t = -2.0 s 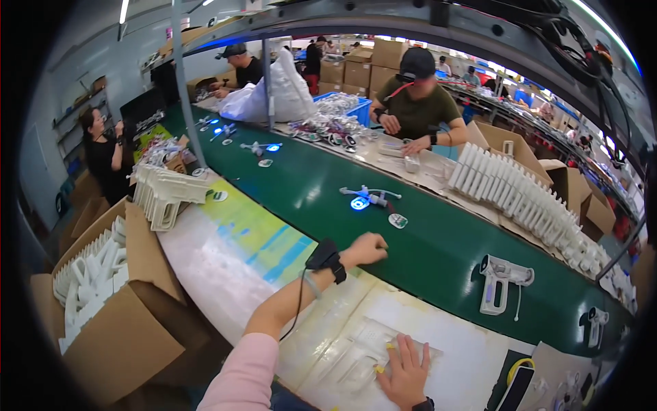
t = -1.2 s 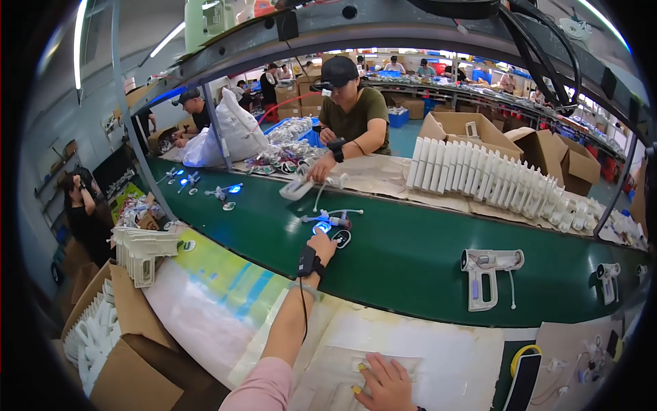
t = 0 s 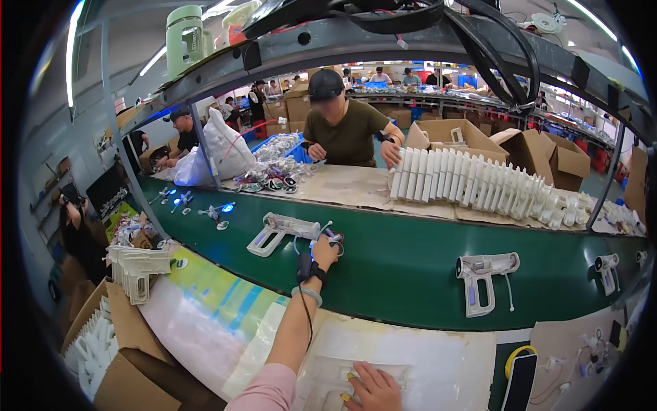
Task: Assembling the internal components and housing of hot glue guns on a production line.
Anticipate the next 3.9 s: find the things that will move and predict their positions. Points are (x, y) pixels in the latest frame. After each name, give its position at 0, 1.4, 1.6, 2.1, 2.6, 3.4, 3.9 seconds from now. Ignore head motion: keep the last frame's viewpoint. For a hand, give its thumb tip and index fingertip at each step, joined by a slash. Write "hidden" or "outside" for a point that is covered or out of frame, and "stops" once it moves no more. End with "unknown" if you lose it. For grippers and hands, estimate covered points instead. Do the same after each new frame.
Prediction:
white plastic gun housing half: (339, 380) (339, 380) (347, 388) (355, 405) (355, 405) (356, 402) (360, 410)
wired motor, battery, button panel and LED assembly: (333, 241) (372, 311) (382, 312) (407, 322) (362, 346) (362, 390) (334, 387)
left hand: (335, 244)/(326, 239) (358, 318)/(365, 307) (331, 388)/(341, 372) (377, 378)/(376, 355) (374, 310)/(373, 308) (334, 407)/(334, 379) (341, 407)/(336, 379)
right hand: (345, 400)/(349, 378) (387, 297)/(384, 303) (405, 282)/(403, 286) (448, 256)/(435, 250) (400, 321)/(395, 313) (369, 383)/(373, 376) (338, 391)/(333, 382)

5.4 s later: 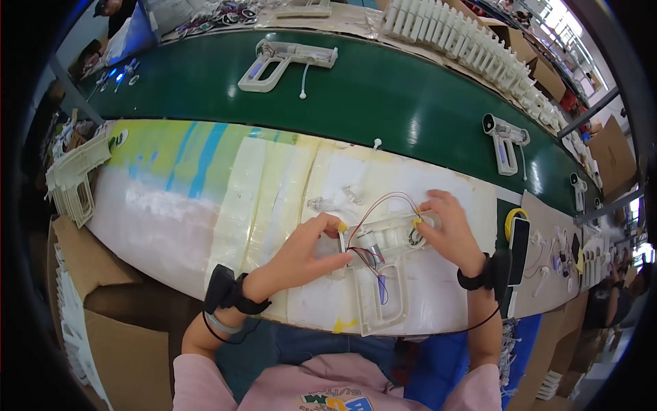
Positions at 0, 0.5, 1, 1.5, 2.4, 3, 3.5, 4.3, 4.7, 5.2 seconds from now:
wired motor, battery, button panel and LED assembly: (372, 255) (372, 245) (375, 241) (401, 238) (388, 242) stops
left hand: (348, 260)/(342, 228) (346, 259)/(338, 225) (347, 265)/(338, 237) (352, 266)/(340, 236) (352, 266)/(340, 236) (350, 268)/(337, 233) (350, 291)/(341, 270) (377, 322)/(370, 303) (376, 316)/(372, 294) (376, 311)/(367, 286)
right hand: (425, 222)/(427, 204) (312, 202)/(300, 177) (408, 228)/(400, 221) (438, 247)/(431, 227) (397, 314)/(394, 283) (392, 316)/(388, 287) (385, 320)/(382, 292) (377, 281)/(360, 254) (382, 277)/(376, 262) (382, 284)/(378, 271)

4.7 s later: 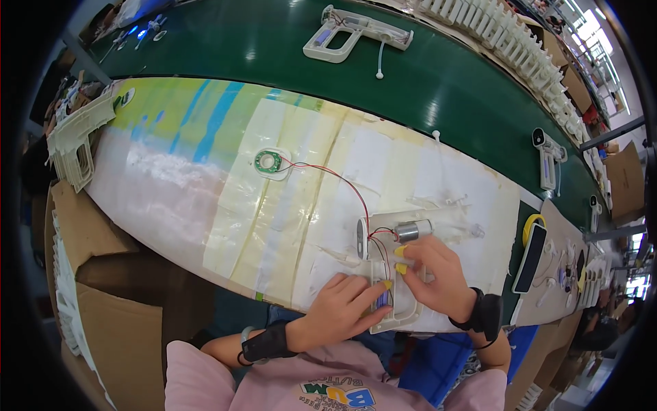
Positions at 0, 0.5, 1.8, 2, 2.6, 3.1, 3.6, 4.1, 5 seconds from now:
white plastic gun housing half: (392, 259) (392, 254) (391, 268) (391, 268) (391, 268) (391, 268) (384, 287) (379, 293) (385, 297)
wired motor, battery, button panel and LED assembly: (411, 231) (412, 232) (400, 240) (401, 242) (444, 260) (434, 260) (421, 260) (398, 245) (394, 249)
left hand: (386, 310)/(386, 286) (387, 304)/(382, 277) (278, 175)/(261, 150) (283, 170)/(270, 148) (473, 266)/(499, 222) (457, 245)/(458, 234) (460, 258)/(460, 249) (454, 257)/(456, 249) (449, 258)/(455, 246)
right hand: (400, 270)/(397, 253) (398, 277)/(397, 263) (452, 240)/(448, 233) (452, 237)/(452, 225) (434, 366)/(447, 365) (469, 273)/(471, 277) (473, 275)/(476, 273) (471, 272)/(474, 272) (478, 262)/(482, 255)

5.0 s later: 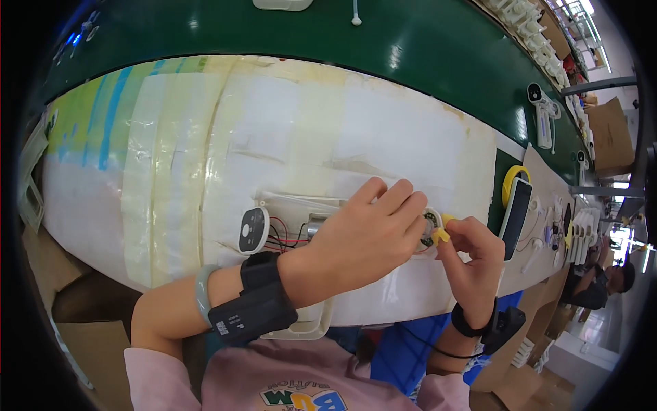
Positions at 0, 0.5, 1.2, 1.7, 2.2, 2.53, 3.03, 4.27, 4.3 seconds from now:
white plastic gun housing half: (313, 293) (315, 260) (299, 257) (291, 284) (278, 281) (293, 266) (325, 256) stops
wired motor, battery, button panel and LED assembly: (320, 228) (334, 232) (298, 231) (300, 232) (295, 227) (302, 230) (326, 232) stops
left hand: (396, 236)/(403, 220) (318, 206)/(321, 172) (234, 251)/(252, 192) (267, 258)/(269, 191) (271, 250)/(273, 185) (269, 258)/(270, 190) (279, 235)/(275, 225) (300, 255)/(301, 242) (302, 254)/(300, 242)
right hand: (439, 237)/(444, 226) (455, 230)/(452, 215) (276, 242)/(292, 249) (293, 245)/(307, 232) (290, 231)/(297, 224) (308, 239)/(312, 225) (436, 276)/(443, 267) (404, 238)/(409, 220) (401, 228)/(407, 207)

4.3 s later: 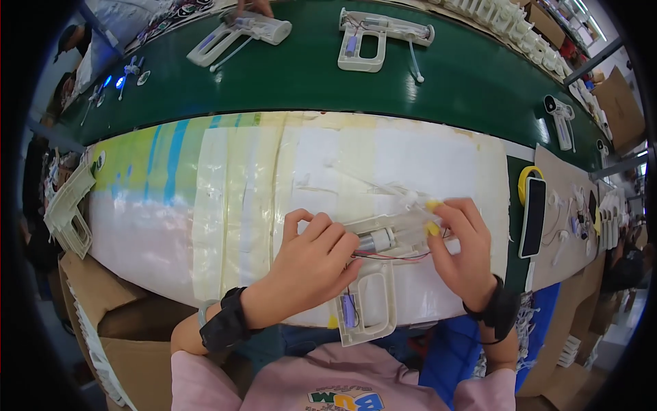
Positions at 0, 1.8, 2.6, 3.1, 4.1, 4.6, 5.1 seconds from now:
white plastic gun housing half: (375, 265) (394, 267) (400, 260) (396, 261) (370, 266) stops
wired motor, battery, button panel and LED assembly: (375, 241) (395, 247) (404, 240) (398, 240) (389, 242) (392, 242) (383, 241)
left hand: (355, 261)/(353, 249) (409, 257)/(412, 247) (390, 254)/(399, 229) (376, 254)/(385, 228) (339, 273)/(351, 230) (338, 278)/(345, 225) (339, 270)/(343, 220)
right hand: (430, 230)/(431, 212) (437, 267)/(442, 260) (446, 291)/(460, 289) (390, 301)/(415, 298) (382, 276)/(375, 262) (392, 278)/(387, 262) (379, 269)/(382, 259)

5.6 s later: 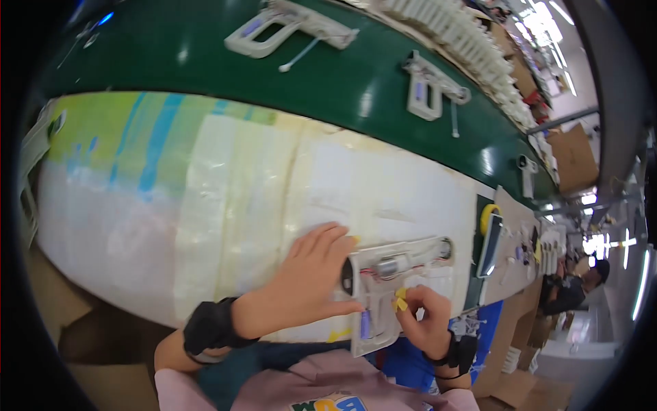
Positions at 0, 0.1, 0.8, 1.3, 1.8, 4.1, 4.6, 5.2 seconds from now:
white plastic gun housing half: (386, 284) (388, 285) (392, 280) (392, 276) (478, 173) (512, 149) stops
wired motor, battery, button panel and LED assembly: (390, 267) (391, 266) (390, 257) (390, 252) (474, 156) (514, 142) stops
white plastic gun housing half: hidden hidden hidden hidden hidden hidden (103, 165) (338, 205)
left hand: (351, 297)/(357, 245) (356, 298)/(356, 242) (366, 316)/(370, 304) (364, 288)/(367, 283) (327, 249)/(326, 220) unknown
right hand: (393, 304)/(401, 296) (403, 318)/(414, 310) (382, 320)/(390, 312) (384, 316)/(392, 309) (468, 224)/(473, 222) (464, 239)/(473, 238) (439, 383)/(439, 389) (444, 366)/(443, 372)

